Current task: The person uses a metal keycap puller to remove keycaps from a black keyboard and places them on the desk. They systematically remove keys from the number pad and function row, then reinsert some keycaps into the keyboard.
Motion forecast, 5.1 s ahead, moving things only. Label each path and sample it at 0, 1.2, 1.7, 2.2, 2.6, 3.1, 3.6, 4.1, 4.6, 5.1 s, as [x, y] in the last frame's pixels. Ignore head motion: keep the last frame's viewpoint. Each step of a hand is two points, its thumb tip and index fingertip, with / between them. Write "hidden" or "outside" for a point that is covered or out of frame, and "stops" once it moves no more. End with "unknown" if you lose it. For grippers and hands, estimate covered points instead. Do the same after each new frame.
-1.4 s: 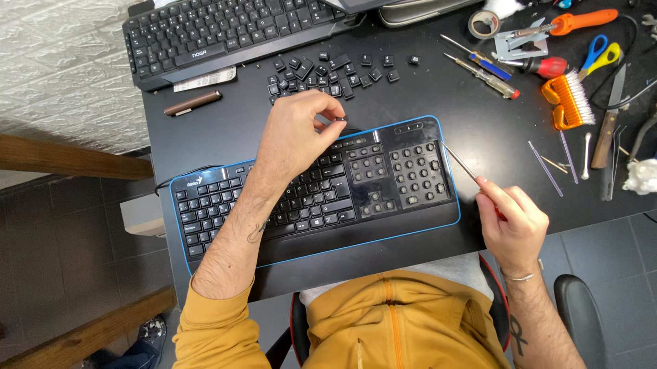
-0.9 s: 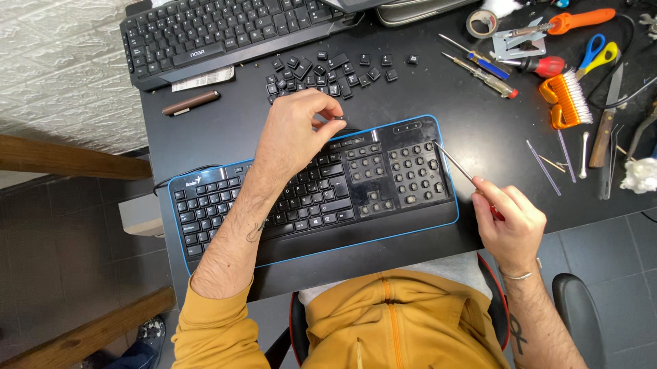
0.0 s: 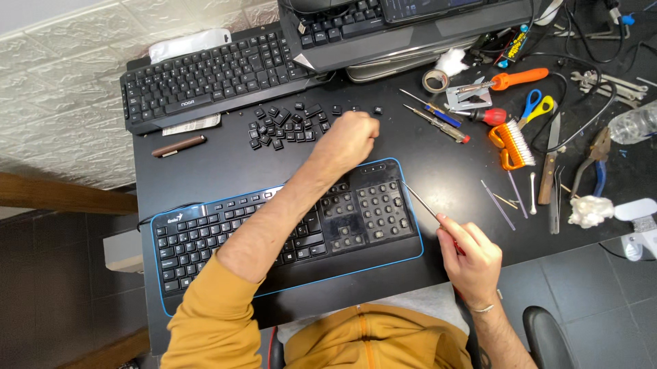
red-handled screwdriver: [436, 218] [434, 220] [381, 212] [354, 196] [353, 197] [355, 193] [358, 203] [432, 207] [449, 221] [455, 231]
small black keycap: hidden hidden hidden hidden hidden hidden [316, 182] [318, 180] [337, 162] [355, 145]
left hand: [363, 137]/[374, 139] [332, 177]/[335, 167] [318, 196]/[324, 180] [317, 192]/[322, 180] [322, 190]/[322, 185] [321, 188]/[318, 188] [321, 188]/[323, 181] [320, 185]/[319, 180] [365, 142]/[364, 140] [369, 134]/[369, 131]
right hand: [442, 228]/[439, 217] [442, 231]/[438, 218] [397, 219]/[391, 215] [369, 205]/[361, 200] [373, 207]/[362, 203] [365, 204]/[362, 192] [370, 217]/[364, 206] [436, 222]/[429, 208] [452, 231]/[451, 221] [456, 235]/[457, 230]

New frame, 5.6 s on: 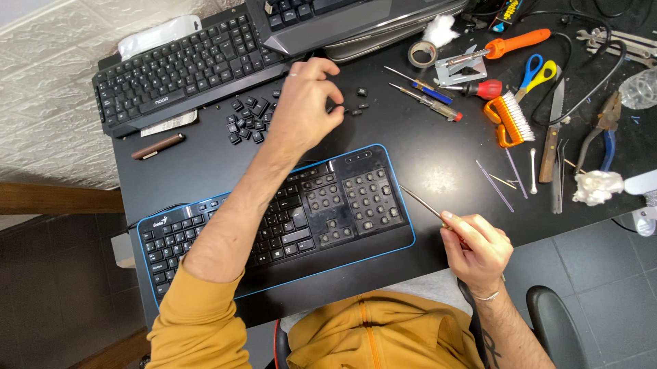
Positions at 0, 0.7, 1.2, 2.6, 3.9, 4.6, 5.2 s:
red-handled screwdriver: [440, 216] [410, 201] [322, 194] [318, 189] [432, 197] [430, 204] [429, 230]
small black keycap: hidden hidden hidden [297, 174] hidden hidden [343, 113]
left hand: [341, 113]/[338, 109] [285, 189]/[295, 168] [286, 180]/[294, 170] [294, 177]/[299, 171] [331, 130]/[340, 122] [348, 116]/[345, 117] [270, 158]/[274, 149]
right hand: [447, 224]/[446, 216] [424, 206]/[416, 196] [337, 201]/[332, 198] [337, 203]/[322, 191] [436, 209]/[433, 197] [438, 215]/[432, 205] [420, 228]/[422, 211]

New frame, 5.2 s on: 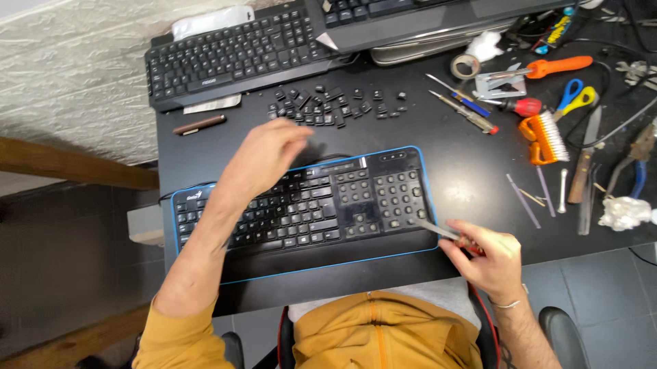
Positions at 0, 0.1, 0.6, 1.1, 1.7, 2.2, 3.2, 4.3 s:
red-handled screwdriver: [455, 237] [434, 251] [420, 251] [423, 225] [346, 187] [342, 188] [340, 182] [452, 195]
left hand: [310, 148]/[314, 140] [259, 160]/[277, 142] [202, 197]/[187, 185] [234, 157]/[228, 139] [311, 168]/[320, 162] [317, 171]/[324, 165] [316, 173]/[322, 167] [307, 171]/[304, 173]
right hand: [446, 235]/[450, 218] [434, 247]/[437, 229] [418, 248]/[419, 225] [429, 236]/[436, 203] [356, 198]/[352, 195] [353, 200]/[346, 190] [355, 187]/[351, 186] [458, 207]/[453, 195]

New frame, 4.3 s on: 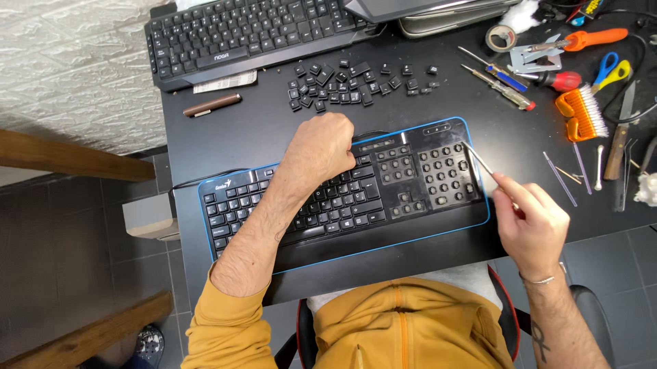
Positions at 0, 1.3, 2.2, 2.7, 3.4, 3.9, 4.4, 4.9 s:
red-handled screwdriver: [493, 175] [501, 185] [498, 186] [457, 170] [370, 165] stops
left hand: [335, 154]/[333, 156] [364, 99]/[394, 89] [329, 134]/[333, 127] [330, 161]/[333, 144] [329, 156]/[334, 153] [333, 157]/[334, 155] stops
right hand: [498, 188]/[494, 175] [507, 198]/[505, 185] [500, 197]/[498, 185] [470, 176]/[465, 172] [399, 178]/[382, 169] [408, 182]/[386, 171] [390, 178]/[389, 174] [394, 180]/[387, 173]

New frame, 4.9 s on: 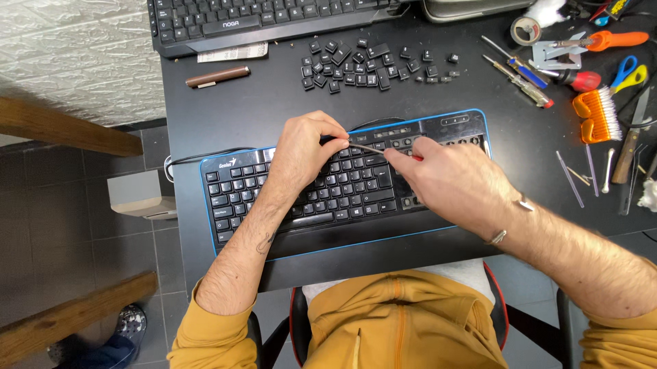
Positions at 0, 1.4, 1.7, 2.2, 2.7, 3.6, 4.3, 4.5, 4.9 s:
red-handled screwdriver: [385, 153] [520, 180] [527, 177] [531, 178] [531, 180] [442, 168] [370, 154] stops
small black keycap: [347, 141] [364, 107] hidden hidden hidden hidden hidden hidden hidden
left hand: [348, 142]/[348, 140] [361, 109]/[366, 96] [426, 61]/[447, 34] [429, 57]/[435, 40] [434, 52]/[437, 40] [323, 133]/[331, 123] [328, 145]/[334, 140] stops
right hand: [411, 172]/[404, 163] [523, 192]/[525, 178] [527, 191]/[528, 178] [530, 192]/[532, 179] [530, 193]/[533, 180] [459, 178]/[450, 170] [390, 163]/[378, 160] stops

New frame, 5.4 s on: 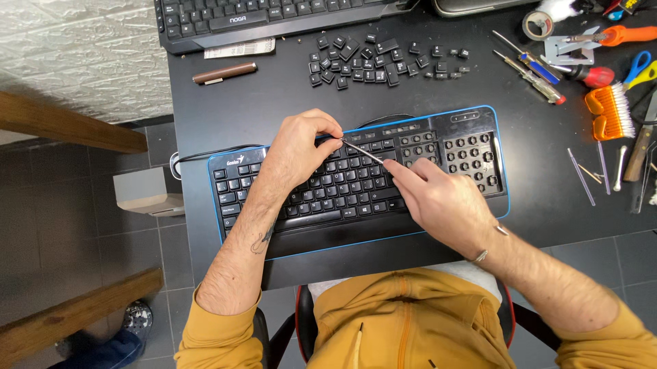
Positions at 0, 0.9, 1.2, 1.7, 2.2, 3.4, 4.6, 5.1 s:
red-handled screwdriver: [383, 163] [535, 171] [537, 172] [534, 175] [531, 175] [364, 154] [469, 164] [543, 168]
small black keycap: [340, 139] [391, 120] [413, 78] stops
left hand: [337, 146]/[342, 138] [389, 124]/[388, 121] [408, 82]/[407, 79] [413, 80]/[412, 75] [316, 103]/[338, 106] [325, 158]/[326, 137] [325, 143]/[325, 147] [322, 135]/[324, 135]
right hand: [401, 181]/[389, 166] [536, 188]/[538, 171] [538, 189]/[539, 174] [538, 191]/[537, 175] [535, 190]/[532, 175] [404, 169]/[378, 158] [477, 185]/[466, 166] [548, 183]/[548, 167]

